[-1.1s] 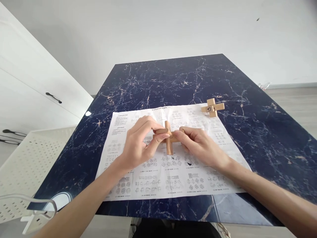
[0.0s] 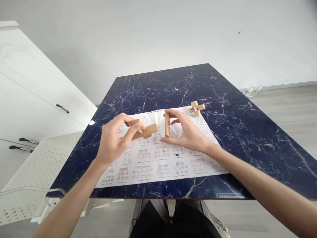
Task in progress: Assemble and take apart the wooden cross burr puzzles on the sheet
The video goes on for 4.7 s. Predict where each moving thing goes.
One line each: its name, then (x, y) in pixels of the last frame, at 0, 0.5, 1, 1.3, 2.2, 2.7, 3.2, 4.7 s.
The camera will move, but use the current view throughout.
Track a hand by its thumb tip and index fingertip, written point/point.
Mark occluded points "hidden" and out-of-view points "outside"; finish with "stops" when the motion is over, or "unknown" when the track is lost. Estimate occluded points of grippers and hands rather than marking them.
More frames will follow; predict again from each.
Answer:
wooden bar with long closed slot: (167, 125) (148, 148) (155, 217) (186, 147) (177, 130) (119, 122) hidden (110, 126)
notched flat wooden bar: (135, 124) (146, 143) (125, 128) (147, 138) (170, 132) (133, 132) (103, 132) (103, 132)
notched flat wooden bar: (146, 132) (168, 133) (168, 133) (168, 133) (174, 132) (136, 130) (106, 129) (106, 129)
small pale wooden puzzle piece: (199, 107) (199, 107) (199, 107) (199, 107) (199, 107) (199, 107) (199, 107) (155, 132)
small pale wooden puzzle piece: (196, 108) (196, 108) (196, 108) (196, 108) (196, 108) (196, 108) (196, 108) (154, 134)
small pale wooden puzzle piece: (193, 110) (193, 110) (193, 110) (193, 110) (193, 110) (193, 110) (193, 110) (152, 134)
left hand: (141, 124)/(140, 129) (144, 129)/(144, 138) (123, 116)/(127, 127) (151, 126)/(148, 128) (186, 137)/(180, 121) (126, 123)/(119, 116) (136, 124)/(128, 110) (158, 144)/(153, 124)
right hand: (160, 141)/(161, 114) (156, 149)/(153, 142) (168, 205)/(167, 203) (183, 134)/(192, 141) (194, 159)/(188, 145) (194, 159)/(187, 149) (193, 158)/(185, 151) (153, 137)/(150, 135)

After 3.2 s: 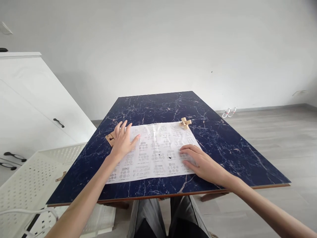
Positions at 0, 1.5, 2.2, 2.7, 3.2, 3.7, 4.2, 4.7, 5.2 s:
small pale wooden puzzle piece: (187, 122) (155, 141) (153, 142) (151, 142) (152, 143) (151, 140) (162, 134) (162, 141) (163, 147)
small pale wooden puzzle piece: (185, 123) (152, 143) (149, 143) (147, 142) (148, 142) (144, 139) (144, 138) (150, 146) (152, 143)
small pale wooden puzzle piece: (183, 124) (150, 143) (148, 143) (146, 143) (145, 142) (143, 141) (141, 138) (147, 144) (146, 144)
left hand: (139, 135)/(133, 124) (158, 149)/(154, 133) (156, 146)/(151, 134) (155, 146)/(151, 135) (155, 146)/(151, 135) (153, 144)/(149, 135) (152, 141)/(145, 131) (157, 149)/(151, 137) (156, 147)/(152, 134)
right hand: (185, 160)/(179, 155) (154, 143)/(152, 142) (152, 142)/(158, 147) (162, 141)/(156, 143) (164, 140)/(160, 144) (141, 147)/(147, 135) (158, 140)/(161, 132) (153, 150)/(153, 146) (156, 139)/(161, 147)

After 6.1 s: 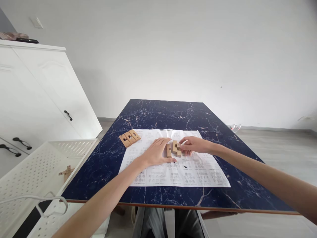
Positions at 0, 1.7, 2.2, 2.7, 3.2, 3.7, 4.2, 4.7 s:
small pale wooden puzzle piece: (179, 152) (153, 128) (143, 130) stops
small pale wooden puzzle piece: (175, 147) (152, 129) (141, 130) (139, 134) stops
small pale wooden puzzle piece: (169, 151) (150, 130) (139, 131) (136, 135) stops
left hand: (178, 163)/(174, 141) (151, 130)/(149, 126) (141, 130)/(139, 125) unknown
right hand: (178, 148)/(179, 147) (207, 161)/(203, 162) (206, 162)/(203, 163) (205, 164)/(201, 164) (202, 165)/(198, 165) (203, 166)/(199, 166) (206, 166)/(200, 165) (207, 166)/(201, 165)

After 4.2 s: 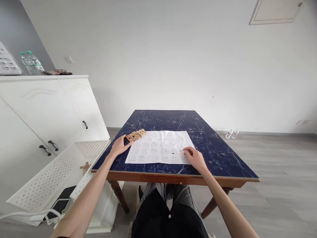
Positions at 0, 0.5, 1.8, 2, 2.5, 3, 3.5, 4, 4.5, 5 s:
wooden bar with long closed slot: (136, 136) (136, 136) (138, 136) (136, 136) (160, 143) (171, 155) (171, 155) (171, 155) (170, 155) (172, 151)
notched flat wooden bar: (130, 138) (130, 138) hidden hidden (152, 145) (161, 156) (160, 156) (155, 155) stops
notched flat wooden bar: (133, 137) (133, 137) (135, 136) (133, 137) (156, 143) (166, 155) stops
left hand: (133, 142)/(126, 135) (133, 142)/(126, 135) (141, 139)/(134, 132) (139, 140)/(132, 132) (162, 149)/(157, 136) (173, 165)/(169, 145) (164, 163)/(160, 145) (158, 161)/(158, 149) (157, 157)/(153, 158) (157, 155)/(153, 160)
right hand: (186, 152)/(184, 152) (187, 151)/(184, 152) (187, 151)/(185, 151) (187, 150)/(185, 151) (187, 150)/(185, 151) (187, 150)/(185, 151) (187, 151)/(185, 152) (179, 154)/(177, 154) (170, 157)/(173, 161) (173, 155)/(174, 161)

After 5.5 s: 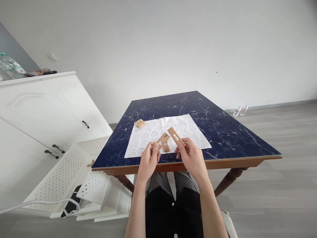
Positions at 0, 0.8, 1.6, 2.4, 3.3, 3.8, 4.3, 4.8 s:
wooden bar with long closed slot: (176, 138) (170, 138) (169, 139) (162, 143) (159, 143) (157, 142) stops
left hand: (159, 144)/(159, 152) (160, 146)/(161, 154) (160, 146)/(163, 153) (160, 144)/(163, 151) (155, 143)/(159, 150) stops
right hand: (178, 141)/(177, 147) (174, 144)/(169, 138) (174, 148)/(167, 138) (170, 151)/(159, 140) (165, 151)/(156, 141) (164, 150)/(156, 143) (162, 150)/(158, 148) (163, 153)/(159, 151)

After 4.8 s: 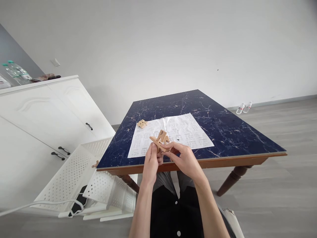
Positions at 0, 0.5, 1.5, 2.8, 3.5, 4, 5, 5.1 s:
wooden bar with long closed slot: (158, 143) (161, 142) (162, 142) (152, 140) (152, 141) (153, 141) stops
notched flat wooden bar: (160, 139) (163, 137) (164, 136) (153, 136) (153, 136) (154, 135) (149, 138) (148, 140)
notched flat wooden bar: (167, 146) (167, 146) (167, 146) (167, 146) (168, 146) (174, 135) (166, 138) (165, 137)
left hand: (157, 142)/(163, 146) (160, 141)/(163, 148) (159, 142)/(165, 148) (151, 141)/(153, 152) (151, 142)/(153, 153) (151, 141)/(154, 152) (159, 143)/(162, 140) (160, 143)/(161, 141)
right hand: (165, 152)/(162, 150) (167, 148)/(165, 147) (167, 150)/(167, 149) (170, 146)/(170, 143) (165, 151)/(168, 148) (176, 143)/(174, 141) (171, 141)/(169, 140) (171, 141)/(169, 139)

